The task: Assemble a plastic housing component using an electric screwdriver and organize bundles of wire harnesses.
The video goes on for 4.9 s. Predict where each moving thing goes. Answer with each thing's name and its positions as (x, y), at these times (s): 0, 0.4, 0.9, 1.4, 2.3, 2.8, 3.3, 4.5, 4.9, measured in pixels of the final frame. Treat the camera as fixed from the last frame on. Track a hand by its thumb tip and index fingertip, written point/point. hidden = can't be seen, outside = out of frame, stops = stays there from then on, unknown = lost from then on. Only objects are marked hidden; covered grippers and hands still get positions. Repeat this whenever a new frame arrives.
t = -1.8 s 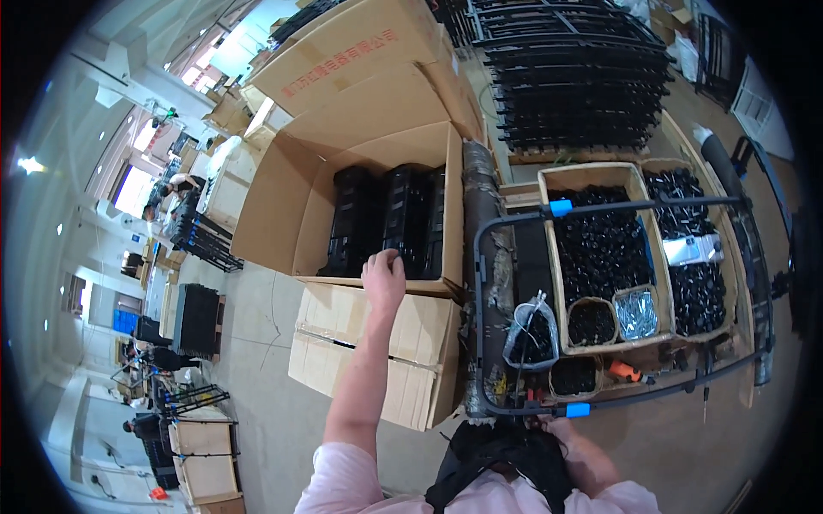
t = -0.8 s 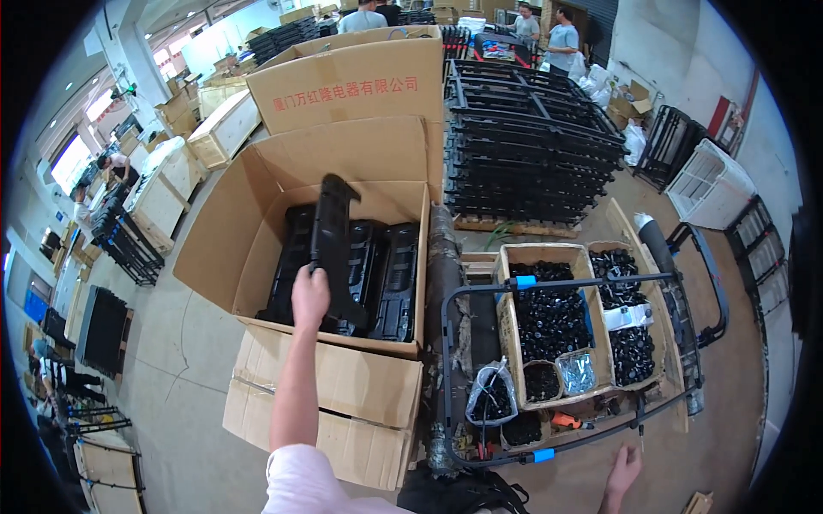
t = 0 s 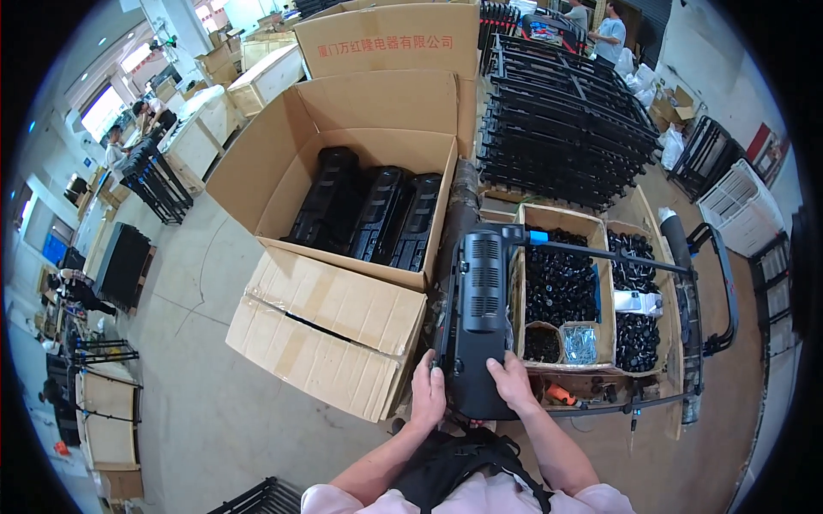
orange power screwdriver: (559, 393) (559, 393) (559, 393) (559, 393) (574, 399) (593, 442) (627, 409) (582, 364) (554, 342)
handful of small black screws: hidden hidden hidden hidden hidden (535, 388) (539, 369) (509, 364) (492, 352)
left hand: (445, 371)/(433, 353) (446, 378)/(433, 357) (527, 378)/(527, 373) (500, 404)/(517, 401) (523, 392)/(516, 398) (546, 379)/(549, 388) (545, 357)/(550, 359) (507, 343)/(518, 345) (486, 327)/(498, 329)
right hand: (493, 359)/(495, 355) (472, 354)/(471, 352) (603, 376)/(597, 372) (563, 445)/(557, 445) (566, 390)/(563, 392) (588, 436)/(592, 428) (613, 408)/(627, 387) (561, 371)/(577, 340) (534, 350)/(550, 320)

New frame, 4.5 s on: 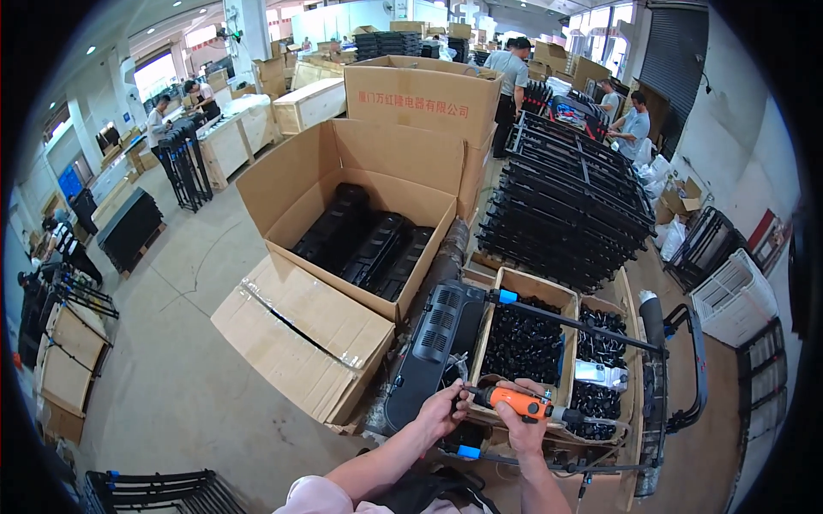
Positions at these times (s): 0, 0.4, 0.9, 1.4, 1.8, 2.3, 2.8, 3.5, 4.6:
orange power screwdriver: (519, 403) (496, 379) (468, 354) (452, 333) (449, 335) (469, 327) (462, 337) (436, 339) (495, 379)
handful of small black screws: (457, 402) (442, 387) (432, 383) (439, 386) (435, 388) hidden hidden hidden (427, 412)
left hand: (458, 382)/(469, 386) (442, 364)/(452, 367) (431, 365)/(442, 363) (437, 369)/(447, 366) (435, 375)/(444, 371) (412, 367)/(408, 361) (413, 374)/(408, 361) (414, 375)/(410, 363) (425, 395)/(437, 396)
right hand: (499, 407)/(519, 382) (475, 383)/(495, 360) (446, 359)/(463, 335) (430, 339)/(443, 317) (428, 341)/(440, 320) (444, 332)/(460, 308) (439, 342)/(453, 320) (419, 344)/(426, 326) (473, 382)/(494, 357)

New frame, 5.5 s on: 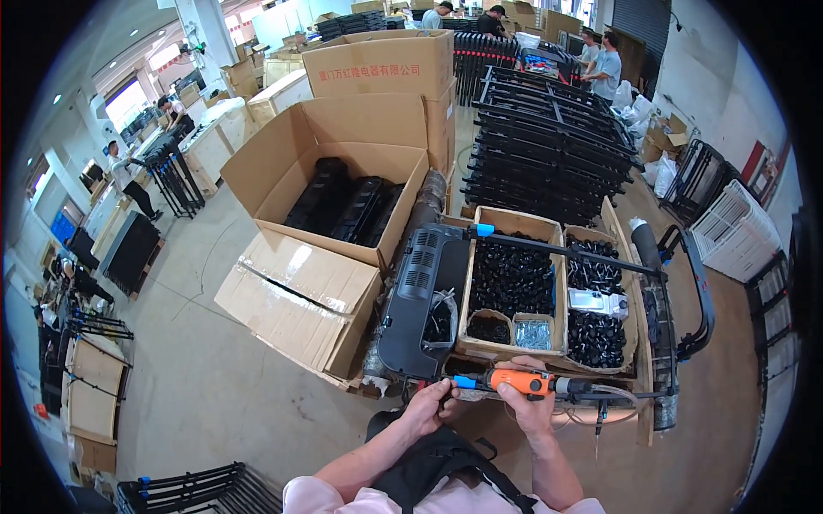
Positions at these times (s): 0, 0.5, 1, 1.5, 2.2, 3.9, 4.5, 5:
orange power screwdriver: (523, 382) (498, 392) (478, 402) (476, 392) (459, 376) (440, 378) (423, 373) (420, 372)
handful of small black screws: (445, 400) (438, 402) (434, 411) hidden hidden (417, 402) (414, 405) (410, 401)
left hand: (446, 380)/(454, 386) (439, 376)/(446, 385) (437, 387)/(446, 392) (416, 388)/(423, 389) (393, 368)/(382, 354) (414, 383)/(426, 386) (414, 387)/(425, 388) (412, 380)/(421, 384)
right hand: (502, 388)/(517, 361) (475, 398)/(491, 371) (457, 409)/(472, 383) (454, 397)/(468, 371) (439, 382)/(445, 361) (421, 387)/(429, 360) (408, 380)/(410, 361) (407, 379)/(411, 357)

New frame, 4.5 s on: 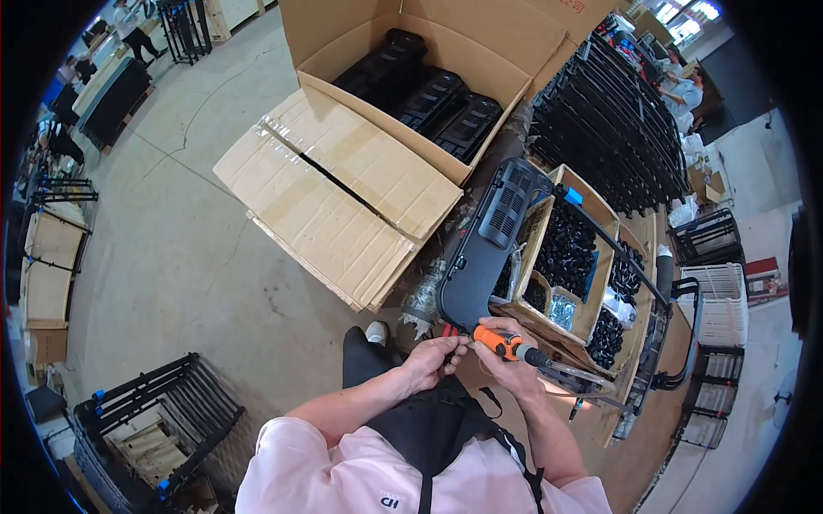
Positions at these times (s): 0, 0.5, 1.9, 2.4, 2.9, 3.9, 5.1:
orange power screwdriver: (500, 343) (501, 342) (501, 291) (492, 287) (522, 298) (612, 232) (585, 176)
handful of small black screws: (450, 357) (448, 352) (456, 329) (444, 328) (442, 314) (528, 266) (537, 252)
left hand: (455, 337)/(467, 342) (456, 330)/(465, 337) (457, 308)/(471, 315) (449, 304)/(460, 310) (448, 286)/(458, 297) (525, 245)/(538, 248) (540, 235)/(546, 237)
right hand: (480, 345)/(488, 324) (482, 346)/(492, 321) (475, 295)/(492, 268) (468, 290)/(476, 271) (497, 301)/(517, 272) (594, 232)/(604, 212) (571, 179)/(573, 171)

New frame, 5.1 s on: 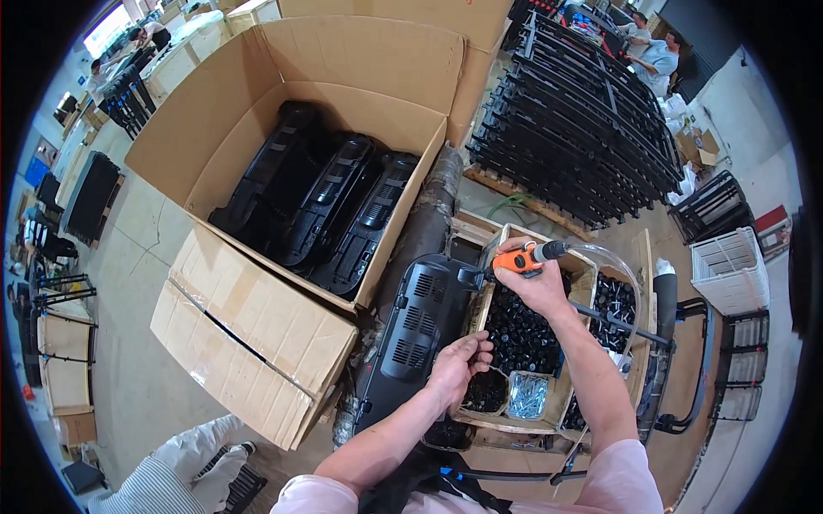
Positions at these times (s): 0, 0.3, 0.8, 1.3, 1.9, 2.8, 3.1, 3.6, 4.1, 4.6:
orange power screwdriver: (522, 260) (521, 258) (540, 302) (534, 296) (491, 243) (496, 276) (493, 285) (449, 261) (433, 261) (456, 272)
handful of small black screws: (473, 359) (470, 350) (472, 320) (475, 316) (474, 347) (446, 316) (442, 312) (448, 335) (441, 381) (401, 403)
left hand: (475, 338)/(487, 334) (473, 325)/(486, 329) (460, 294)/(477, 293) (464, 292)/(483, 290) (478, 322)/(484, 330) (431, 291)/(446, 289) (426, 287)/(440, 286) (434, 315)/(452, 314) (432, 359)/(450, 360) (391, 382)/(409, 383)
right hand: (500, 271)/(505, 254) (502, 270)/(508, 245) (514, 313)/(525, 276) (509, 306)/(521, 269) (470, 254)/(477, 229) (476, 288)/(482, 251) (470, 300)/(476, 259) (428, 276)/(435, 239) (417, 276)/(421, 255) (428, 284)/(440, 247)

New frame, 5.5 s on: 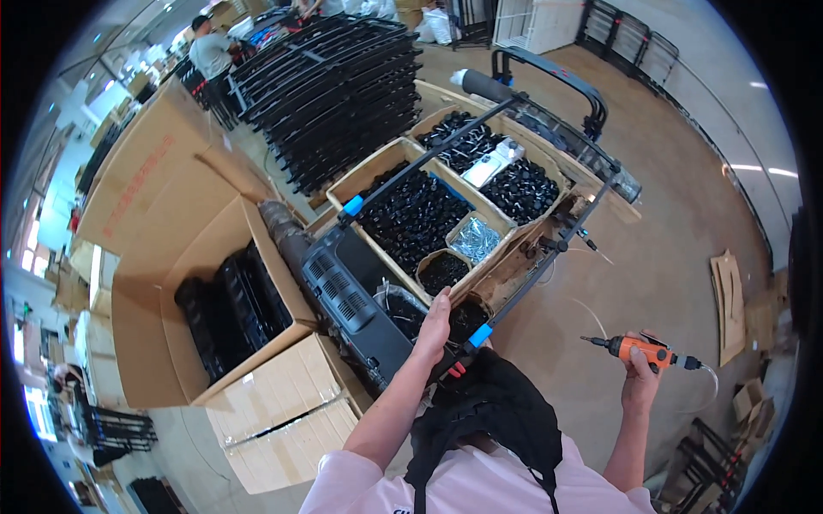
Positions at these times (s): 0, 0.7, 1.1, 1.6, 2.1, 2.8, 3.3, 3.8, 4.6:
black vented plastic housing cover: (352, 312) (352, 312) (352, 312) (352, 312) (352, 312) (370, 310) (346, 322) (136, 480) (429, 408)
orange power screwdriver: (640, 352) (528, 287) (505, 285) stops
black tubular metal frame with blue clips: (465, 238) (465, 238) (465, 238) (465, 238) (465, 238) (458, 228) (454, 211) (400, 334) (501, 356)
left hand: (440, 297)/(452, 292) (489, 313)/(479, 334) (484, 312)/(476, 334) (487, 312)/(476, 321) (483, 353)/(486, 356) (451, 338)/(469, 332) (453, 335)/(456, 327) (347, 491)/(339, 470) (393, 473)/(377, 466)
right hand: (635, 350)/(647, 331) (525, 281)/(523, 284) (508, 310)/(509, 317) (558, 294)/(556, 295) (485, 162)/(479, 160) (411, 167)/(415, 156) (406, 127)/(414, 120) (523, 24)/(516, 9) (592, 268)/(595, 261)

